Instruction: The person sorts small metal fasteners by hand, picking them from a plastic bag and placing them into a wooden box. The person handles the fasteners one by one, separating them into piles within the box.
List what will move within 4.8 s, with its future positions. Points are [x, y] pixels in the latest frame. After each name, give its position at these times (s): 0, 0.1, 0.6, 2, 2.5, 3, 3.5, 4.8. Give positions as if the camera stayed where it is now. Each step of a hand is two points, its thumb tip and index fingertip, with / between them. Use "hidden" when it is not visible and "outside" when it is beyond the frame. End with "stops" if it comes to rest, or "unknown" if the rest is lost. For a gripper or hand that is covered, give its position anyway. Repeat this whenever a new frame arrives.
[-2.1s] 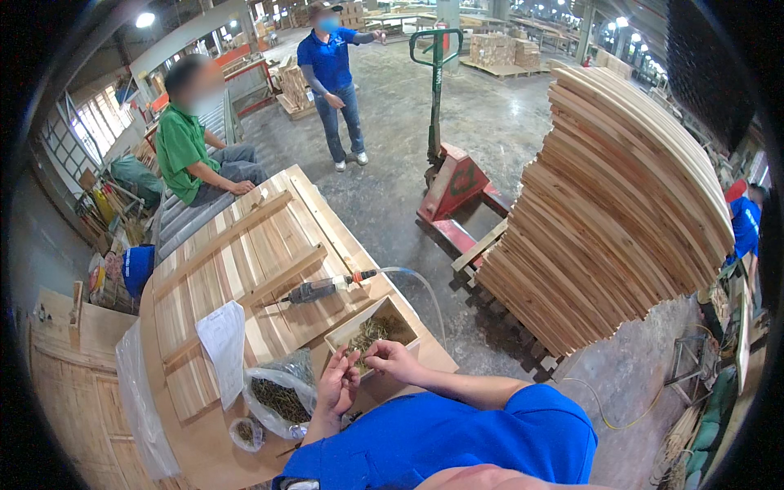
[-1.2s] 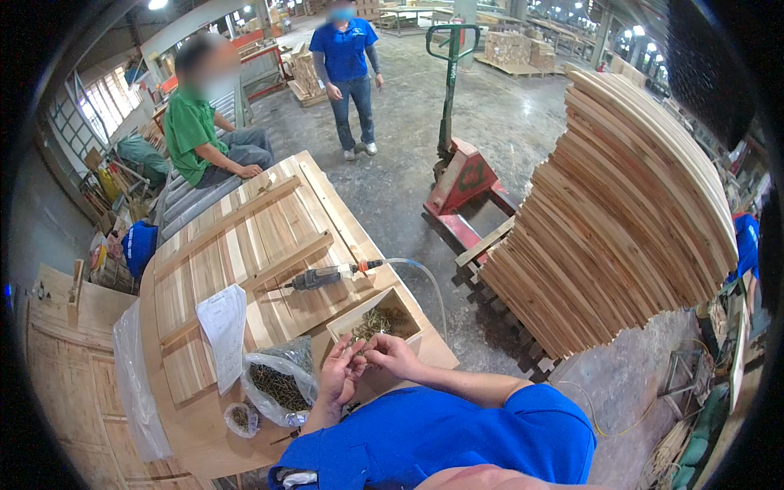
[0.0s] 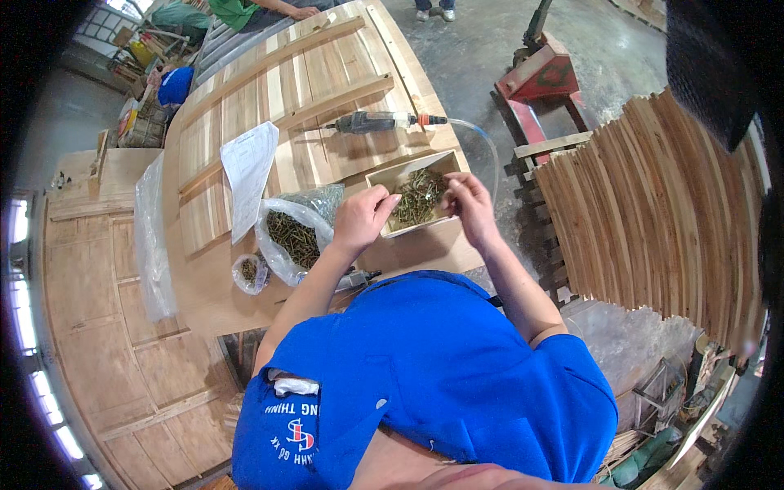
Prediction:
left hand: [395, 199]/[387, 201] [397, 197]/[388, 199] [399, 195]/[389, 196] [262, 265]/[268, 259] [297, 267]/[292, 279] [281, 258]/[284, 273] [253, 251]/[258, 248] [260, 253]/[266, 246]
right hand: [453, 184]/[446, 180] [466, 183]/[461, 178] [458, 196]/[454, 193] [286, 226]/[285, 211] [293, 223]/[291, 210] [293, 218]/[285, 207] [294, 221]/[292, 215] [309, 218]/[291, 228]

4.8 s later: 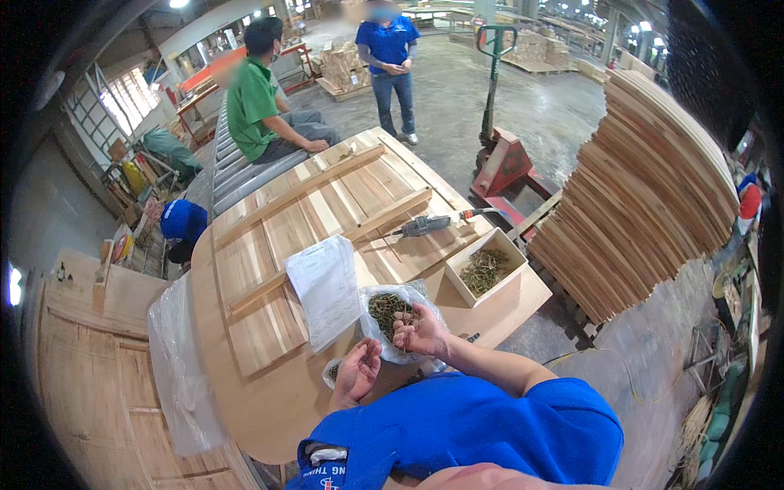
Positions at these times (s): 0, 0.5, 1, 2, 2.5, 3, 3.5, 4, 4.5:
handful of brass screws: [408, 321] [408, 327] [409, 332] [393, 327] [446, 318] [503, 298] [507, 287] [485, 295] [492, 293]
left hand: [361, 348]/[367, 341] [364, 346]/[369, 340] [371, 346]/[376, 346] [359, 332]/[368, 333] [411, 323]/[418, 323] [467, 296]/[471, 297] [485, 289]/[485, 288] [467, 290]/[463, 291] [473, 283]/[468, 286]
right hand: [410, 304]/[397, 314] [402, 312]/[394, 315] [406, 310]/[394, 322] [382, 307]/[384, 316] [439, 304]/[433, 305] [490, 285]/[491, 292] [496, 278]/[497, 284] [470, 285]/[473, 290] [480, 278]/[482, 285]

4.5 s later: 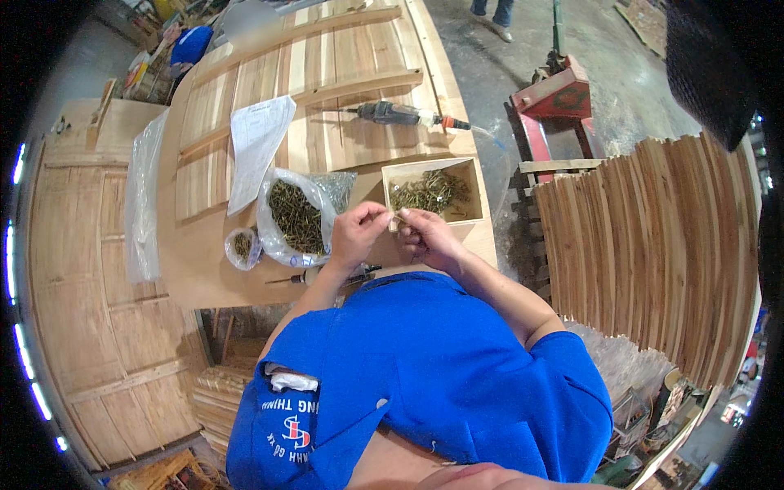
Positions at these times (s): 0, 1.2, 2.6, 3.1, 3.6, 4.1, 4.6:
handful of brass screws: [410, 235] [448, 234] hidden hidden [432, 225] [442, 224] [439, 225]
left hand: [387, 213]/[384, 213] [396, 206]/[408, 200] [382, 200]/[412, 209] [387, 202]/[408, 204] [398, 219]/[409, 204] [400, 214]/[408, 208] [405, 219]/[408, 215]
right hand: [406, 210]/[404, 219] [446, 212]/[441, 218] [408, 222]/[411, 222] [405, 216]/[405, 221] [426, 202]/[426, 209] [436, 204]/[439, 211] [430, 208]/[431, 215]

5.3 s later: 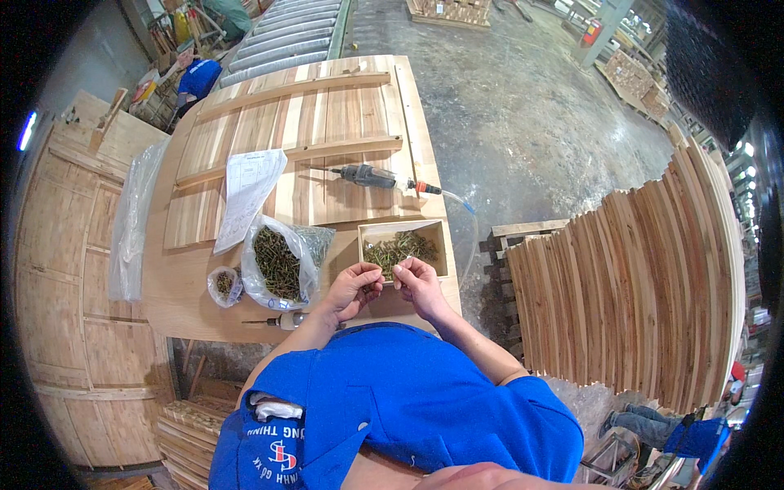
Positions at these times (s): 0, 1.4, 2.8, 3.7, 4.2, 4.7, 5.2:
handful of brass screws: [402, 281] [419, 284] [409, 287] hidden hidden hidden [407, 294]
left hand: [376, 272]/[377, 270] [376, 262]/[367, 265] [364, 261]/[372, 257] [368, 261]/[377, 255] [369, 265]/[371, 267] [378, 266]/[375, 268] [384, 259]/[368, 263]
right hand: [397, 267]/[399, 272] [418, 266]/[411, 262] [400, 268]/[402, 277] [387, 277]/[388, 278] [388, 275]/[387, 281] [392, 270]/[392, 281] [403, 279]/[393, 272]

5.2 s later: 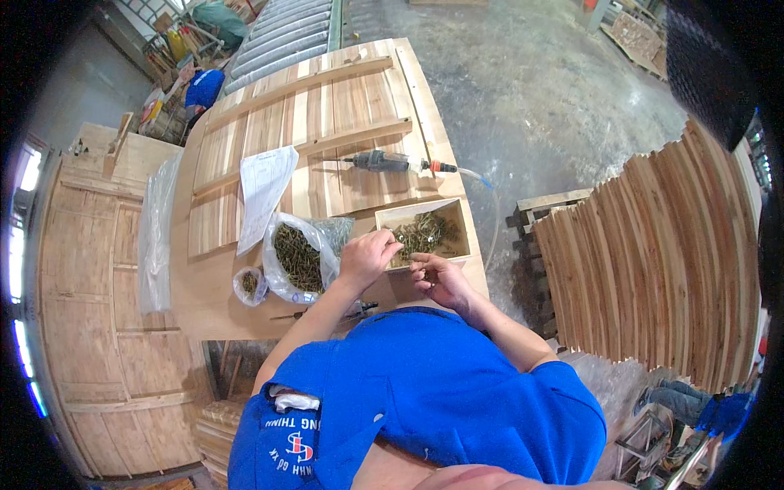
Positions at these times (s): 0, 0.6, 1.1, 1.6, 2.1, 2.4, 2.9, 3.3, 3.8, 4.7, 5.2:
handful of brass screws: [430, 277] [434, 278] [427, 286] [422, 282] [420, 287] [425, 286] hidden hidden hidden [417, 286] [444, 278]
left hand: [403, 244]/[387, 250] [426, 277]/[419, 268] [422, 281]/[419, 271] [417, 279]/[411, 273] [415, 276]/[413, 270] [407, 267]/[404, 265] [387, 251]/[398, 241] [384, 241]/[391, 231] [386, 245]/[391, 241] [389, 242]/[382, 242] [400, 223]/[397, 222]
right hand: [425, 263]/[414, 256] [426, 261]/[418, 252] [421, 264]/[409, 258] [418, 258]/[407, 257] [414, 262]/[406, 256] [415, 265]/[414, 271] [427, 246]/[426, 256] [410, 247]/[412, 249] [405, 249]/[402, 260] [411, 270]/[406, 262] [439, 261]/[430, 254]

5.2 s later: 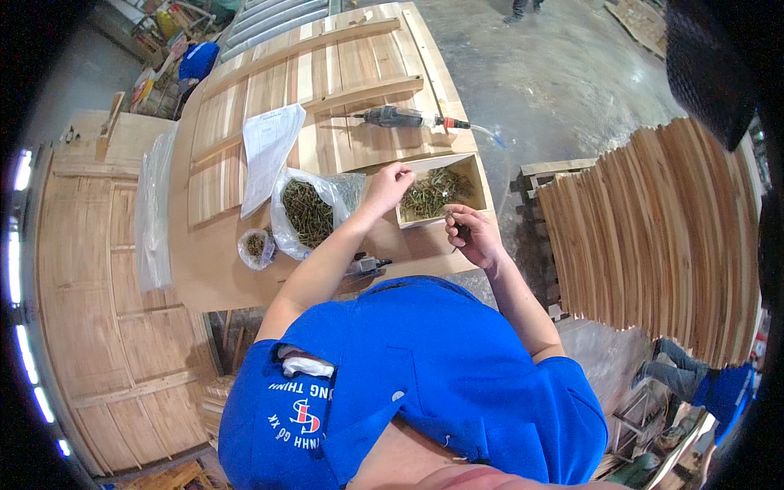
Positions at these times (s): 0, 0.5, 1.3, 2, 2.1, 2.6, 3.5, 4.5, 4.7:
handful of brass screws: [462, 232] [455, 205] [435, 209] [436, 220] [441, 222] [447, 221] [439, 220] hidden hidden
left hand: [415, 177]/[411, 176] [388, 191]/[394, 185] [409, 199]/[411, 197] [402, 193]/[397, 193] [403, 190]/[396, 191] [417, 195]/[408, 194] [397, 196]/[407, 188] [407, 218]/[414, 203] [417, 219]/[421, 202]
right hand: [457, 214]/[447, 207] [450, 187]/[444, 185] [427, 188]/[436, 192] [430, 201]/[424, 200] [435, 205]/[427, 199] [447, 202]/[437, 196] [433, 199]/[430, 201] [425, 220]/[424, 218] [427, 219]/[425, 220]

